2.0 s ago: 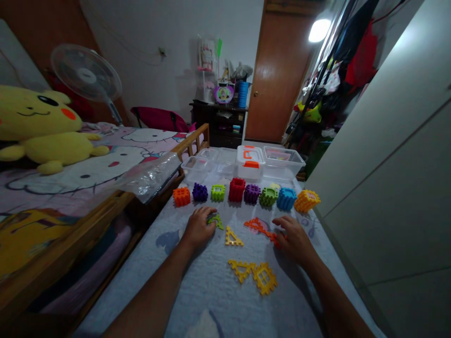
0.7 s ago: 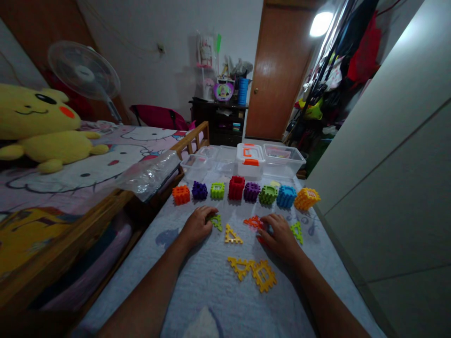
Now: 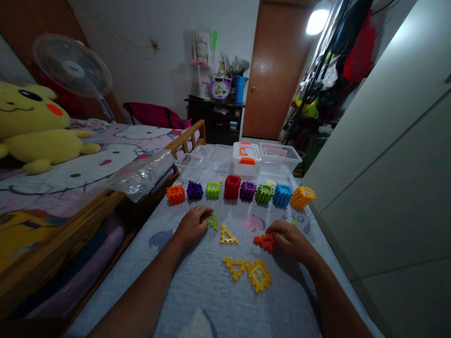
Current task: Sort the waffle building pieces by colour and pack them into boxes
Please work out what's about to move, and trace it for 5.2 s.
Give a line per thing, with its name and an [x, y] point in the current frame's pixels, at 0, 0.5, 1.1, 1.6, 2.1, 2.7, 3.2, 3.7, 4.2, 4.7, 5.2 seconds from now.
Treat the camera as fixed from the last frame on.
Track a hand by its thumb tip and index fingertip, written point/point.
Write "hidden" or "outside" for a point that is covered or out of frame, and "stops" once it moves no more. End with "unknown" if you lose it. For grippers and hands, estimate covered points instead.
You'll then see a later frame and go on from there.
orange triangle waffle piece: [264, 240] [265, 241] [265, 240] [266, 240] [262, 237] [246, 242] [247, 247] [244, 259] [186, 197] [175, 188] [175, 188]
orange triangle waffle piece: [264, 243] [265, 243] [265, 242] [266, 243] [263, 240] [247, 244] [247, 249] [244, 262] [186, 199] [175, 190] [175, 190]
left hand: [203, 222]/[213, 214] [204, 222]/[213, 214] [202, 223]/[213, 214] [204, 222]/[212, 213] [207, 220]/[214, 212] [238, 243]/[239, 236] [238, 247]/[231, 248] [233, 260]/[228, 263] [181, 207]/[183, 206] [171, 194]/[167, 197] [172, 197]/[165, 199]
right hand: [275, 235]/[266, 238] [273, 252]/[265, 236] [269, 247]/[266, 237] [277, 243]/[269, 240] [274, 242]/[269, 240] [258, 245]/[253, 242] [260, 248]/[253, 247] [254, 256]/[249, 255] [257, 244]/[252, 237] [257, 247]/[251, 240] [257, 247]/[250, 241]

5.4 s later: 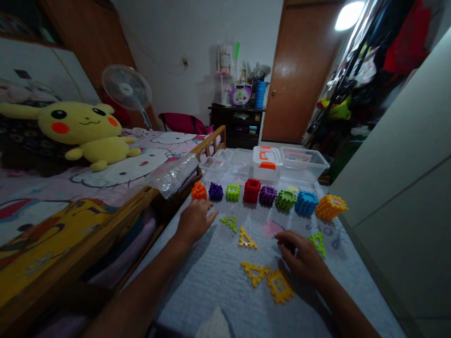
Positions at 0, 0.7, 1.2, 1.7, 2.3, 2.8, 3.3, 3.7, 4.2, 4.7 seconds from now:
lime green triangle waffle piece: [230, 223] [232, 223] [268, 236] [265, 235] [265, 235] [266, 236] [264, 232] [230, 194] [236, 187] [236, 189]
lime green triangle waffle piece: [318, 243] [318, 240] [295, 247] [295, 245] [269, 235] [269, 237] [265, 233] [230, 195] [237, 186] [237, 188]
left hand: [216, 211]/[212, 207] [222, 223]/[224, 222] [258, 235]/[264, 227] [245, 226]/[252, 222] [252, 233]/[258, 225] [258, 235]/[261, 233] [255, 232]/[255, 232] [223, 198]/[223, 198] [230, 190]/[228, 191] [232, 192]/[226, 192]
right hand: [282, 247]/[276, 244] [312, 241]/[315, 231] [295, 236]/[293, 227] [306, 250]/[297, 241] [271, 242]/[272, 232] [272, 245]/[273, 237] [275, 243]/[276, 242] [278, 242]/[276, 240] [280, 243]/[275, 240] [281, 244]/[276, 241]

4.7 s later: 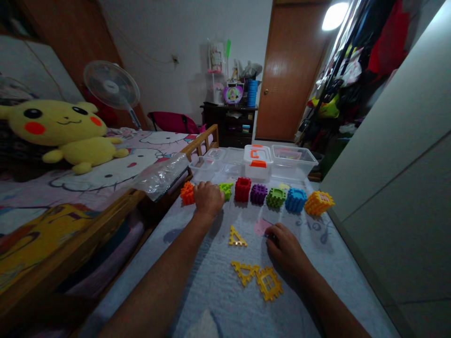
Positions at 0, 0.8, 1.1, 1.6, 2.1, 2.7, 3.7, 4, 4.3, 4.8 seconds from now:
yellow triangle waffle piece: [236, 238] [237, 237] [237, 233] [235, 234] [234, 232] [235, 232] [243, 227] stops
yellow triangle waffle piece: [245, 272] [244, 272] [242, 265] [251, 244] stops
yellow square waffle piece: [269, 284] [269, 284] [269, 284] [269, 284] [268, 284] [281, 257] [327, 202] [324, 197] stops
left hand: [222, 191]/[216, 192] [238, 240]/[238, 230] [237, 238]/[238, 226] [235, 237]/[236, 232] stops
right hand: [271, 241]/[266, 239] [254, 277]/[254, 263] [249, 274]/[251, 270] [265, 238]/[260, 231] [280, 286]/[267, 266] [284, 260]/[284, 267] [330, 212]/[321, 195] [330, 205]/[319, 192] [327, 205]/[316, 190] [325, 204]/[318, 189]

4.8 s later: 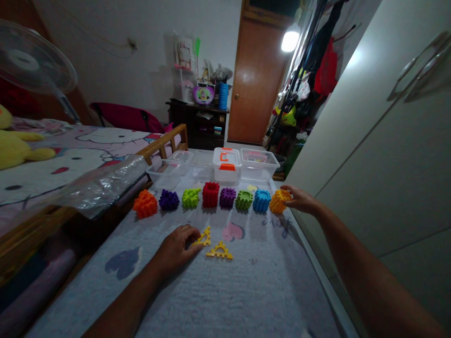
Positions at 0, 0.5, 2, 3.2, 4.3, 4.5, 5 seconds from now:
yellow triangle waffle piece: [204, 238] [204, 237] [204, 235] [209, 240] [214, 235] [215, 235] [231, 223]
yellow triangle waffle piece: [220, 252] [220, 252] [223, 252] [210, 243] [215, 236] [215, 236] [231, 223]
left hand: [203, 244]/[200, 241] [199, 245]/[201, 241] [197, 246]/[200, 243] [205, 237]/[210, 233] [205, 240]/[209, 234] [206, 241]/[210, 235] [203, 240]/[210, 229]
right hand: [286, 202]/[280, 189] [241, 245]/[231, 231] [232, 269]/[228, 251] [212, 254]/[213, 237] [223, 241]/[220, 244] [224, 242]/[222, 245] [238, 230]/[238, 230]

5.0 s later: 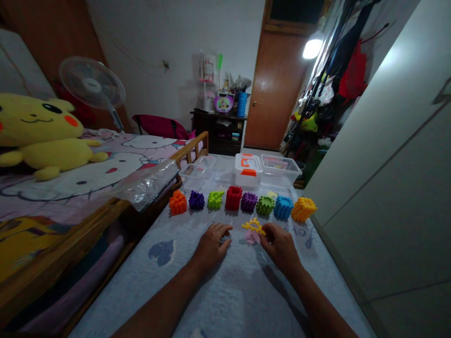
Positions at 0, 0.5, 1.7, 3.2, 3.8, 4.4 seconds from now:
yellow triangle waffle piece: [254, 226] [310, 198] [305, 201] stops
yellow triangle waffle piece: [254, 226] [311, 199] [305, 200] stops
right hand: [261, 234]/[261, 234] [316, 204]/[318, 206] [252, 243]/[249, 245] [253, 241]/[250, 245] [254, 242]/[250, 244] [240, 228]/[238, 231]

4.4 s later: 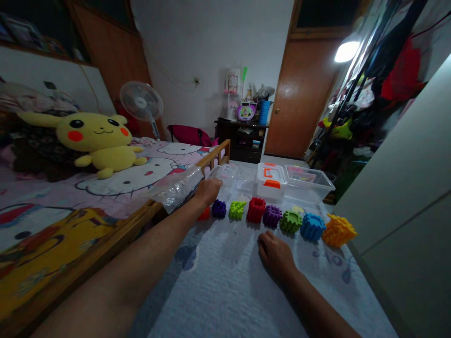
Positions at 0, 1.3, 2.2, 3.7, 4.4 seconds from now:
stack of orange waffle pieces: [204, 214] [204, 214] [205, 209] [250, 244] [251, 250]
small clear plastic box: [216, 180] [245, 254] [245, 259] stops
left hand: [217, 185]/[220, 188] [242, 271]/[250, 264] [201, 220]/[209, 197] [240, 258]/[259, 235] [237, 259]/[258, 245]

